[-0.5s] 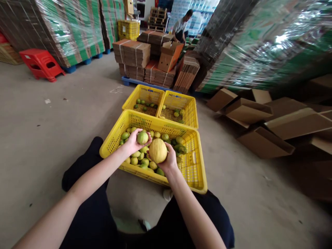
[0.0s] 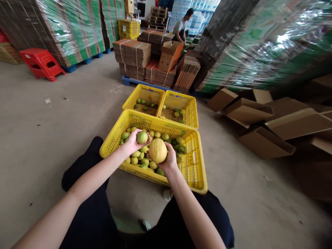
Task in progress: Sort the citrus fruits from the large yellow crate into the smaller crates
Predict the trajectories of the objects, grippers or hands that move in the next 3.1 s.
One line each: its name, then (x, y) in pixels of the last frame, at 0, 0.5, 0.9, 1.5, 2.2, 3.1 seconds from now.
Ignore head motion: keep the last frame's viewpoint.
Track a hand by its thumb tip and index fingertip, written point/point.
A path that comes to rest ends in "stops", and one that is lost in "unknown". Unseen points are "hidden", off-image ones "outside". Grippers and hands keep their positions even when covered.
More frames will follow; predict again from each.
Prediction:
left hand: (142, 131)/(145, 130) (143, 131)/(143, 130) (143, 132)/(145, 131) (143, 132)/(144, 131) (142, 130)/(147, 130) (141, 128)/(152, 134)
right hand: (162, 142)/(154, 142) (169, 139)/(165, 139) (169, 140)/(163, 139) (167, 139)/(163, 139) (166, 139)/(159, 137) (163, 140)/(156, 140)

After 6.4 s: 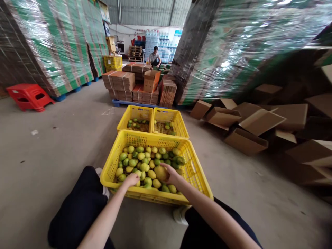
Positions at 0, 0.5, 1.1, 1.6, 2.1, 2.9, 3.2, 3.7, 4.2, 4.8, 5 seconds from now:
pale yellow-green lemon: hidden hidden hidden (137, 174) (136, 170) (152, 152) (156, 154) (154, 153) (154, 154) (151, 159) (150, 159)
dark green lemon: hidden hidden hidden (163, 170) (163, 170) (163, 160) (170, 154) (169, 154) (168, 155) (163, 160) (163, 162)
left hand: (139, 178)/(139, 182) (139, 180)/(139, 185) (138, 184)/(137, 186) (139, 173)/(138, 169) (138, 176)/(136, 169) (153, 156)/(150, 149) (160, 164)/(157, 149) (159, 161)/(157, 146) (159, 161)/(158, 145) (153, 149)/(152, 158) (152, 148)/(152, 161)

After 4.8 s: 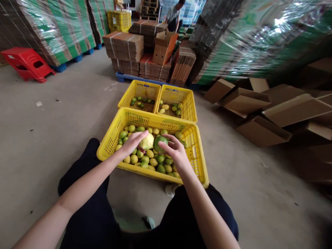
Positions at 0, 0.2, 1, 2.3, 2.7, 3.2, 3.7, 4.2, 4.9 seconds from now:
pale yellow-green lemon: (147, 141) (146, 142) (145, 143) (164, 144) (168, 138) (165, 138) (162, 146) (166, 137) (164, 142)
dark green lemon: (160, 144) (160, 146) (157, 148) (152, 149) (149, 136) (149, 136) (148, 140) (151, 135) (146, 139)
left hand: (149, 131)/(149, 140) (149, 130)/(148, 143) (146, 130)/(144, 148) (156, 160)/(157, 143) (154, 144)/(154, 129) (153, 144)/(153, 129) (149, 131)/(151, 142) (152, 143)/(151, 126) (150, 135)/(150, 134)
right hand: (157, 142)/(161, 138) (158, 139)/(159, 143) (158, 136)/(156, 150) (171, 136)/(155, 143) (159, 140)/(169, 135) (157, 142)/(167, 131) (163, 134)/(157, 146) (160, 141)/(170, 134) (163, 135)/(162, 138)

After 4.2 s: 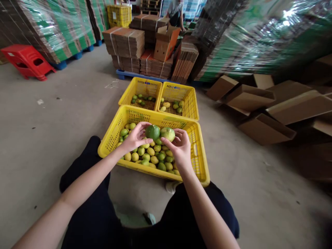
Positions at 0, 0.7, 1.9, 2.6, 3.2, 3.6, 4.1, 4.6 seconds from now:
pale yellow-green lemon: (168, 135) (165, 140) (164, 145) (165, 146) (165, 145) (160, 146) (162, 144) (159, 146)
dark green lemon: (153, 132) (147, 137) (142, 136) (142, 136) (140, 139) (141, 140) (141, 138) (140, 135)
left hand: (153, 141)/(153, 124) (151, 132)/(151, 132) (141, 129)/(148, 132) (141, 127)/(147, 130) (142, 129)/(144, 132) (138, 132)/(143, 132) (142, 130)/(145, 132) (139, 129)/(143, 128)
right hand: (161, 138)/(172, 132) (165, 133)/(163, 135) (164, 133)/(164, 135) (165, 134)/(163, 136) (164, 133)/(163, 135) (160, 134)/(158, 136) (160, 134)/(163, 135) (158, 134)/(158, 136)

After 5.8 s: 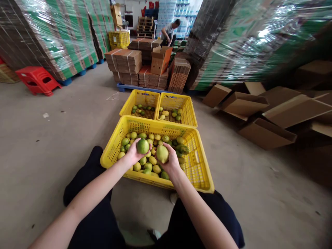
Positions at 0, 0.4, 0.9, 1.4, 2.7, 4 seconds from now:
pale yellow-green lemon: (162, 154) (161, 152) (160, 147) (157, 147) (162, 141) (163, 141)
dark green lemon: (143, 146) (142, 145) (145, 140) (146, 141) (148, 139) (149, 139)
left hand: (141, 139)/(147, 139) (139, 137)/(146, 138) (140, 134)/(150, 140) (143, 133)/(149, 140) (152, 145)/(149, 132) (152, 144)/(151, 131)
right hand: (162, 143)/(161, 145) (162, 144)/(160, 144) (163, 141)/(157, 142) (159, 141)/(154, 143) (158, 145)/(161, 136) (160, 145)/(165, 136)

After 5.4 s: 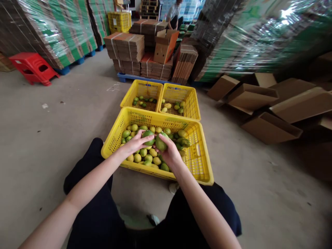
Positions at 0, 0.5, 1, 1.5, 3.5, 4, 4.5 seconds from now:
pale yellow-green lemon: (162, 142) (160, 141) (165, 146) (163, 147) (161, 156) (182, 102) hidden
dark green lemon: (148, 138) (144, 136) (140, 136) (141, 138) hidden hidden hidden
left hand: (154, 136)/(151, 133) (141, 130)/(148, 129) (142, 127)/(146, 130) (144, 130)/(147, 130) (147, 158)/(143, 158) (143, 156)/(142, 159) (143, 158)/(142, 162)
right hand: (158, 133)/(157, 136) (163, 134)/(161, 132) (165, 133)/(163, 136) (161, 136)/(163, 138) (162, 148)/(160, 150) (188, 107)/(184, 109) (154, 150)/(156, 149)

